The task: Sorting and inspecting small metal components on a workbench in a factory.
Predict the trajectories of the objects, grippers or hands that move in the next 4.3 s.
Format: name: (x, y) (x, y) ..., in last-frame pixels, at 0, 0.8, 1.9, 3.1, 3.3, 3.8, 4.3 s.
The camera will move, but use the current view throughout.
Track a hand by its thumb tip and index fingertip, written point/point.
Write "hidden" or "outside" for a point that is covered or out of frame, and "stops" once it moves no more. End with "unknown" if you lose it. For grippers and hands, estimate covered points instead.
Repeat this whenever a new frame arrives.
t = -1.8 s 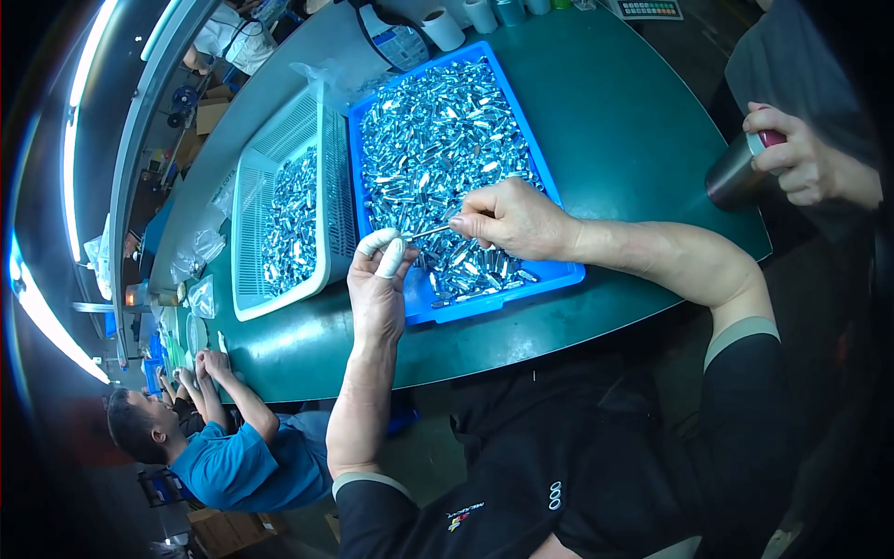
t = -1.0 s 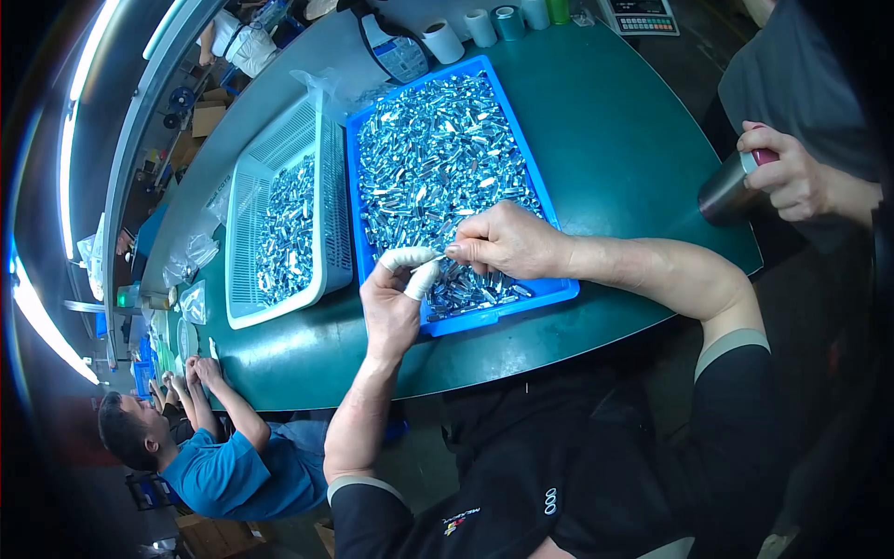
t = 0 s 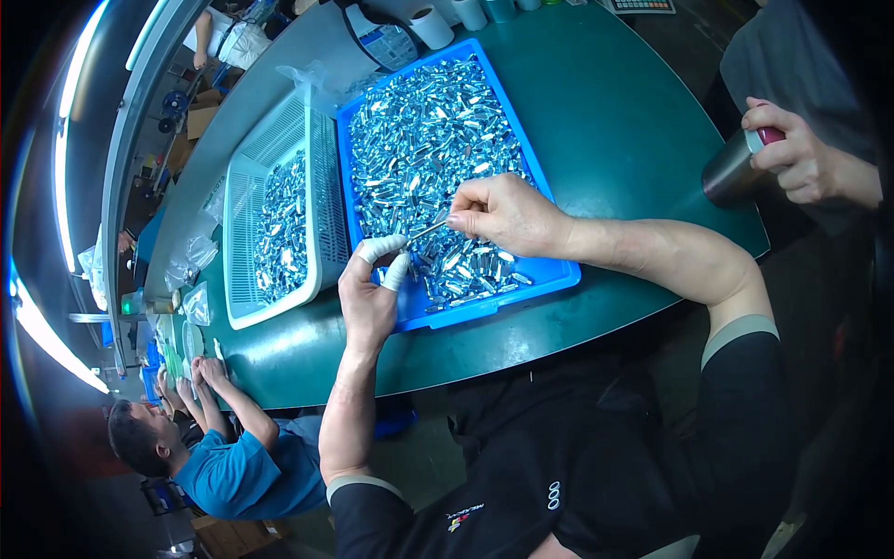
thin metal rod tool: (430, 229) (436, 239) (431, 251) (431, 231) (426, 236) (426, 251) (430, 227)
small shiny metal part: (407, 243) (426, 245) hidden hidden hidden hidden hidden
small shiny metal part: hidden hidden hidden (381, 274) (387, 269) (402, 256) (404, 235)
left hand: (406, 259)/(399, 242) (418, 258)/(416, 241) (408, 283)/(399, 270) (341, 266)/(337, 243) (377, 288)/(377, 269) (402, 264)/(397, 253) (388, 244)/(398, 227)
right hand: (449, 220)/(462, 226) (442, 224)/(465, 249) (445, 238)/(461, 246) (445, 212)/(468, 241) (440, 220)/(464, 247) (441, 234)/(464, 254) (445, 213)/(461, 234)

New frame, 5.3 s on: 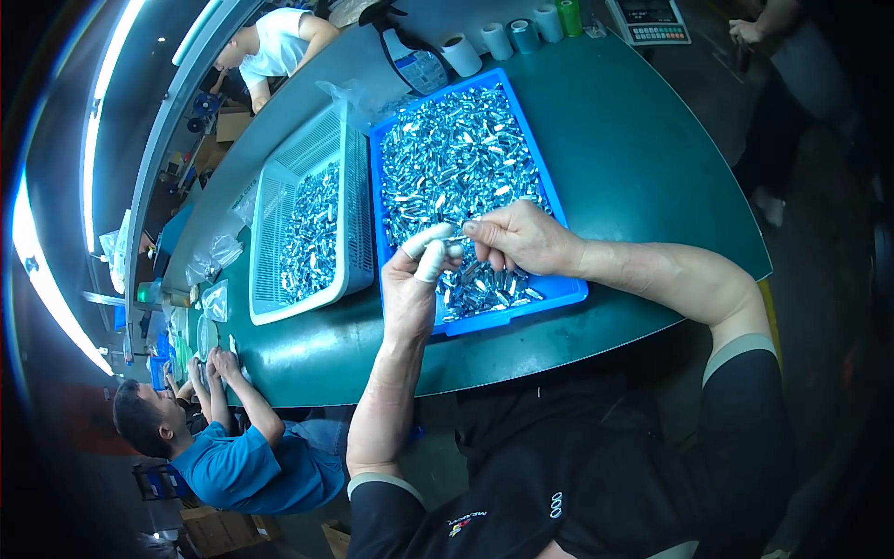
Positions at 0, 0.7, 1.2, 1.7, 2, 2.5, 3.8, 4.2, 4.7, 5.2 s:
thin metal rod tool: (457, 238) (457, 245) (453, 232) (451, 254) (455, 273) (460, 270) (452, 257) (450, 265) stops
small shiny metal part: hidden hidden hidden (431, 291) (441, 284) (457, 273) hidden hidden hidden hidden
small shiny metal part: hidden hidden hidden hidden hidden hidden hidden (426, 275) (443, 273) (454, 271)
left hand: (438, 244)/(444, 226) (454, 254)/(453, 241) (344, 244)/(330, 224) (425, 302)/(426, 285) (440, 296)/(436, 280) (461, 282)/(455, 269) (424, 288)/(420, 268) (423, 285)/(420, 269) (440, 284)/(438, 266) (453, 281)/(453, 263)
right hand: (467, 227)/(483, 258) (468, 229)/(484, 257) (470, 215)/(488, 251) (464, 237)/(485, 264) (469, 260)/(487, 269) (465, 266)/(490, 278) (463, 242)/(481, 266) (464, 250)/(482, 266) (466, 250)/(484, 264) (460, 267)/(483, 281)

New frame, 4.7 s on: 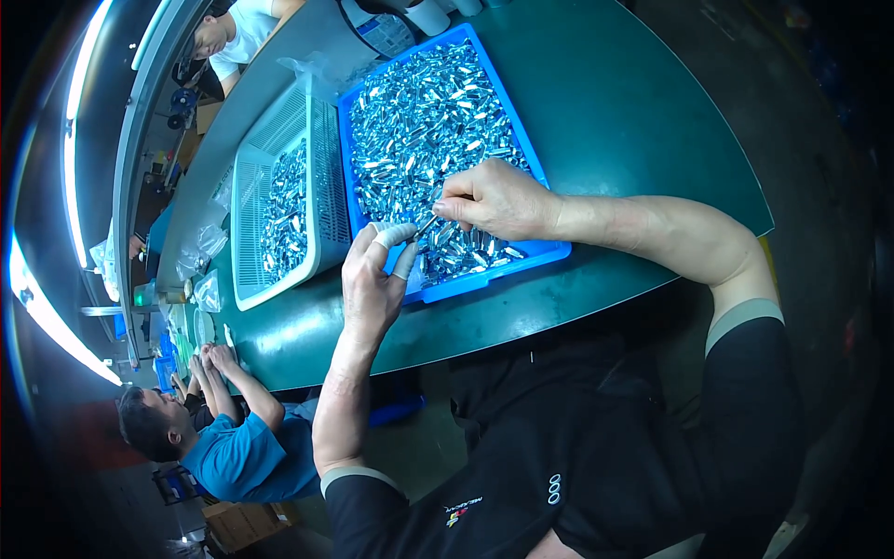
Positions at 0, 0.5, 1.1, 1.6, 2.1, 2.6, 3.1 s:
thin metal rod tool: (427, 225) (429, 231) (417, 210) (425, 221) (431, 225) (418, 204) (428, 240)
small shiny metal part: hidden hidden hidden (408, 234) (426, 228) hidden hidden
left hand: (414, 248)/(410, 230) (427, 244)/(424, 225) (372, 247)/(365, 228) (408, 247)/(400, 235) (425, 240)/(419, 226) (394, 258)/(383, 240) (411, 258)/(409, 242)
right hand: (436, 210)/(459, 223) (431, 228)/(459, 241) (433, 198)/(456, 223) (438, 209)/(464, 226) (436, 224)/(466, 242) (434, 193)/(456, 220) (438, 226)/(466, 239)

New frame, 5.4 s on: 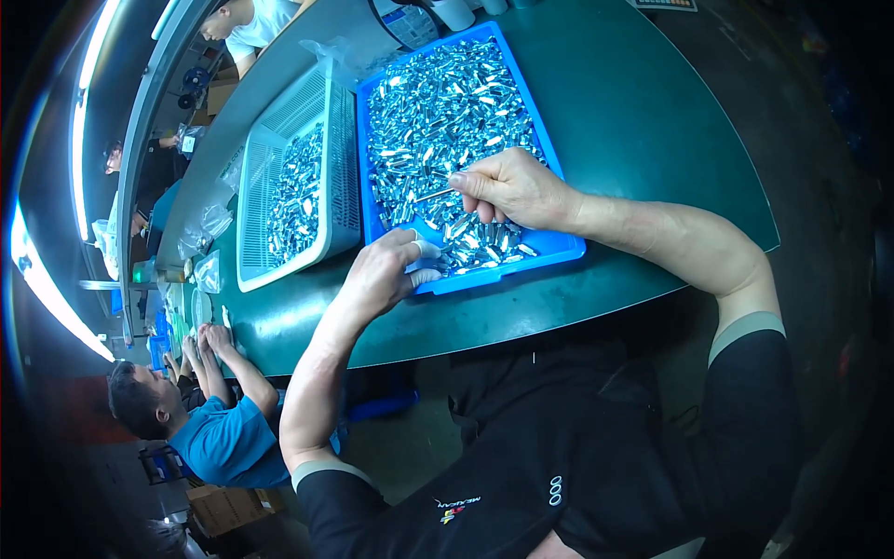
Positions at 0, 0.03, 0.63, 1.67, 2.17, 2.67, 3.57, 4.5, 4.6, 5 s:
thin metal rod tool: (434, 194) (436, 194) (437, 194) (439, 212) (442, 207) (444, 205) (444, 213) stops
small shiny metal part: hidden hidden hidden (420, 220) (423, 216) (433, 210) (439, 215) hidden hidden hidden
left hand: (434, 276)/(431, 253) (437, 275)/(433, 254) (424, 263)/(421, 232) (417, 235)/(410, 194) (419, 230)/(413, 189) (434, 227)/(428, 183) (442, 227)/(437, 209) (421, 241)/(414, 228) (421, 239)/(414, 225) (434, 234)/(426, 220)
right hand: (452, 179)/(470, 212) (452, 179)/(470, 211) (453, 179)/(472, 210) (455, 196)/(480, 220) (459, 192)/(483, 212) (455, 194)/(473, 213) (451, 206)/(468, 220) stops

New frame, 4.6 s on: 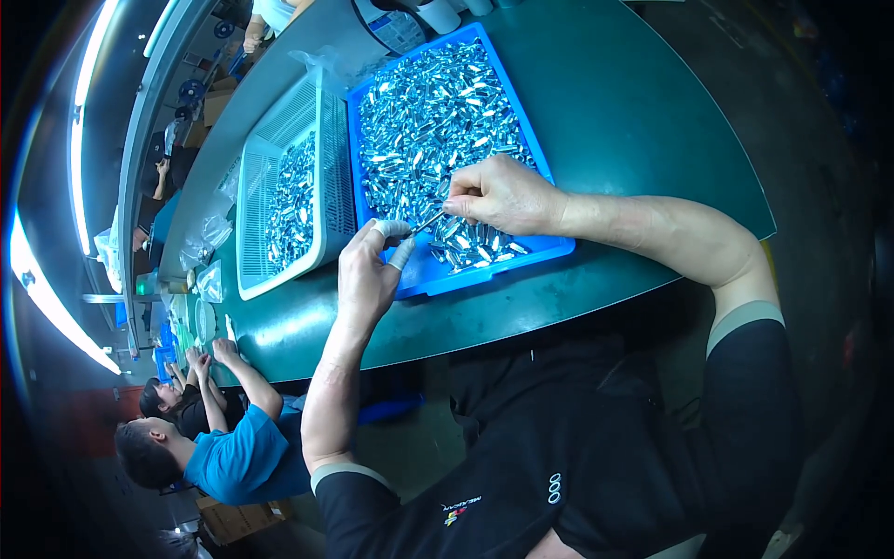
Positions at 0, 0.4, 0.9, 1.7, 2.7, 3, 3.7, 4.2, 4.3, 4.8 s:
thin metal rod tool: (429, 222) (434, 219) (426, 202) (432, 213) (440, 227) (441, 234) (442, 243) (439, 198) (435, 192) (433, 222)
small shiny metal part: hidden hidden hidden (419, 218) (438, 231) (442, 246) (442, 260) (378, 239) hidden hidden
left hand: (412, 243)/(405, 229) (424, 237)/(416, 224) (383, 226)/(378, 216) (418, 228)/(412, 213) (440, 240)/(433, 228) (443, 252)/(435, 243) (444, 267)/(431, 257) (371, 247)/(361, 238) (320, 238)/(310, 231) (415, 257)/(408, 247)
right hand: (447, 207)/(460, 211) (443, 204)/(463, 215) (439, 190)/(462, 215) (444, 199)/(470, 221) (445, 224)/(471, 239) (447, 235)/(472, 231) (448, 244)/(474, 240) (450, 180)/(474, 204) (449, 170)/(470, 198) (447, 204)/(466, 213)

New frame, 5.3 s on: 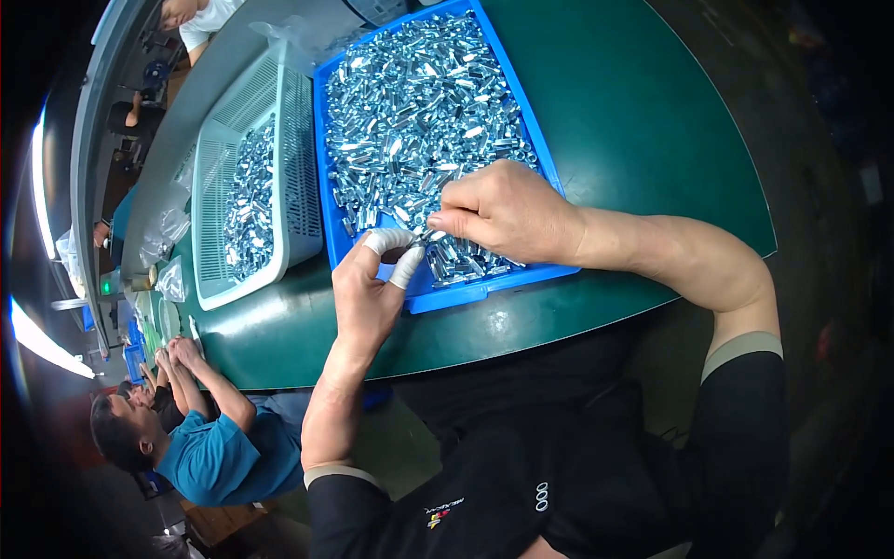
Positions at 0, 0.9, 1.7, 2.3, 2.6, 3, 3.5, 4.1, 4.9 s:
thin metal rod tool: (426, 232) (410, 195) (417, 214) (417, 213) (425, 217) (431, 243) (431, 247) (411, 184) (416, 202)
small shiny metal part: hidden hidden (391, 227) (389, 229) (394, 234) (415, 241) (421, 250) hidden hidden
left hand: (420, 253)/(406, 242) (343, 239)/(335, 209) (381, 227)/(382, 212) (380, 232)/(381, 218) (386, 239)/(385, 225) (414, 266)/(405, 245) (415, 267)/(405, 250) (391, 189)/(380, 165) (389, 232)/(385, 213)
right hand: (436, 226)/(460, 223) (431, 177)/(457, 205) (434, 197)/(462, 213) (442, 194)/(466, 212) (451, 198)/(460, 209) (455, 241)/(468, 244) (449, 238)/(463, 243) (436, 177)/(453, 198) (440, 195)/(452, 202)

